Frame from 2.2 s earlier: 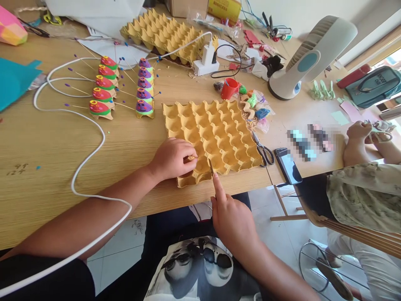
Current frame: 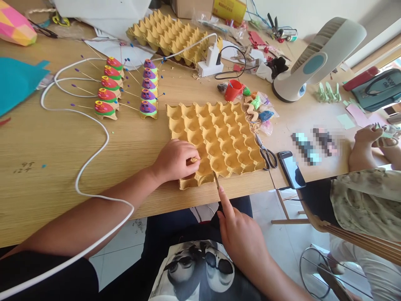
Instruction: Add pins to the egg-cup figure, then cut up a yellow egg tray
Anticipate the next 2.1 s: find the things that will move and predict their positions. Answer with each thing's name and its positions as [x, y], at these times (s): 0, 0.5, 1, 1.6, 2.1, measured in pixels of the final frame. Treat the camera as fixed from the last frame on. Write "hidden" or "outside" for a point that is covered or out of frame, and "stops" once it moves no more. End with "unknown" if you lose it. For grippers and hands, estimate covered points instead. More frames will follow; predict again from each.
utility knife: [217, 181] [216, 180] [215, 177] [219, 183] [214, 174]

